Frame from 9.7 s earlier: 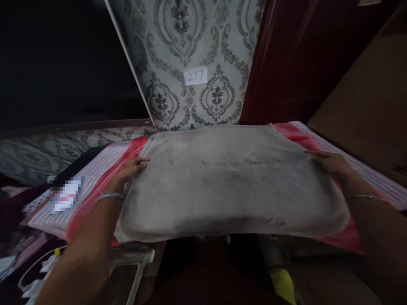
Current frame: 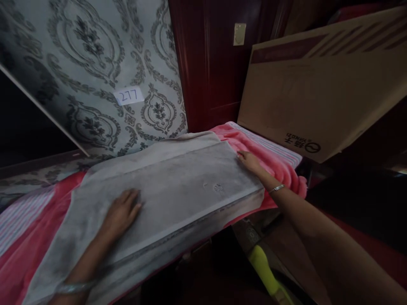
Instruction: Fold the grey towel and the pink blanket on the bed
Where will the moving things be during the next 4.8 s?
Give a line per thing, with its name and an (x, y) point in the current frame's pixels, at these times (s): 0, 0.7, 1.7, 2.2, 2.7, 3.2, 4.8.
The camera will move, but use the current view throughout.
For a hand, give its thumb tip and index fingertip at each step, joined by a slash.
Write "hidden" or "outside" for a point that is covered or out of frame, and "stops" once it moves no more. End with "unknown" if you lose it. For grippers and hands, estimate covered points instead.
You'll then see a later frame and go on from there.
grey towel: (169, 195) (170, 190) (175, 179) (158, 193) (183, 192) (172, 199) (167, 202)
left hand: (146, 200)/(146, 189) (220, 190)/(224, 177) (219, 185)/(225, 178) (205, 193)/(205, 180) (94, 225)/(87, 216) (109, 194)/(105, 188) unknown
right hand: (238, 156)/(235, 153) (225, 143)/(223, 139) (250, 163)/(249, 157) (240, 177)/(241, 167) unknown

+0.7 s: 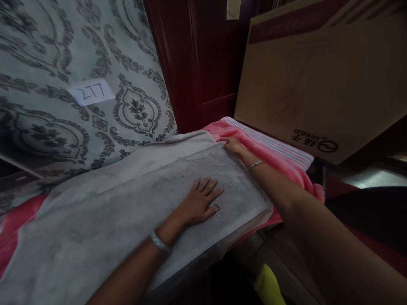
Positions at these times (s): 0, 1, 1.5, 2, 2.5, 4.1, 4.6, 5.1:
grey towel: (156, 212) (161, 199) (139, 221) (172, 213) (159, 224) (157, 221) (158, 223) (178, 210)
left hand: (218, 210)/(222, 191) (217, 204)/(224, 193) (200, 217)/(199, 197) (46, 280)/(40, 263) (74, 227)/(71, 217) unknown
right hand: (222, 145)/(218, 139) (254, 170)/(251, 162) (242, 189)/(242, 175) unknown

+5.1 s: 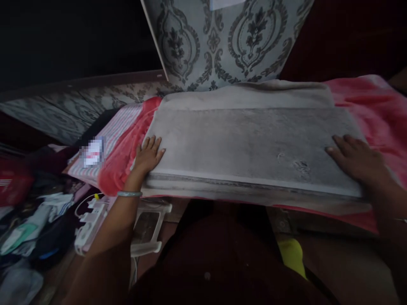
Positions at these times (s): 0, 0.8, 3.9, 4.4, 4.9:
grey towel: (245, 146) (236, 143) (236, 145) (231, 145) (241, 145)
left hand: (162, 149)/(159, 138) (184, 172)/(188, 166) (133, 163)/(138, 158) (138, 162)/(133, 166) (135, 149)/(133, 154)

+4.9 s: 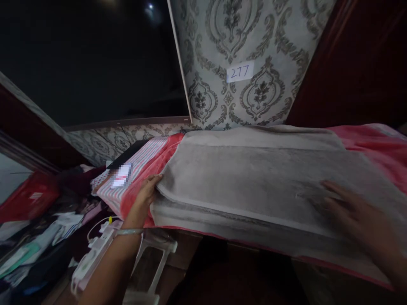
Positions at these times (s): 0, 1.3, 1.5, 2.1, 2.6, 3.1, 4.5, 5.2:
grey towel: (261, 180) (290, 181) (291, 183) (302, 182) (291, 181) (290, 182) (298, 187) (297, 186)
left hand: (164, 175)/(160, 179) (255, 192)/(263, 189) (267, 203)/(269, 202) (247, 214)/(253, 197) (221, 191)/(218, 177) (220, 172)/(217, 162) (244, 157)/(240, 148) (254, 199)/(255, 180)
right hand: (326, 198)/(318, 184) (257, 160)/(250, 148) (265, 167)/(257, 159) (278, 163)/(274, 152) (279, 167)/(276, 156) (277, 159)/(275, 150) (251, 156)/(256, 148) (244, 156)/(243, 149)

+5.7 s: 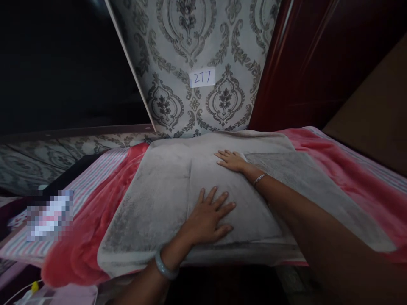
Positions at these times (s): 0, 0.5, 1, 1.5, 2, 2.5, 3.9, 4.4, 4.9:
grey towel: (267, 195) (266, 195) (261, 195) (263, 195) (261, 194) (261, 194) (263, 195) (264, 183) (226, 201)
left hand: (231, 231)/(235, 205) (226, 236)/(231, 212) (219, 243)/(227, 219) (217, 203)/(224, 194) (241, 166)/(241, 157) (239, 165)/(240, 156) (199, 168)/(196, 170) (199, 133)/(197, 131) unknown
right hand: (217, 163)/(214, 155) (211, 164)/(208, 156) (193, 167)/(191, 158) (221, 196)/(214, 179) (228, 215)/(220, 192) (229, 215)/(220, 193) (221, 230)/(204, 204) (227, 215)/(209, 187) (169, 249)/(165, 227)

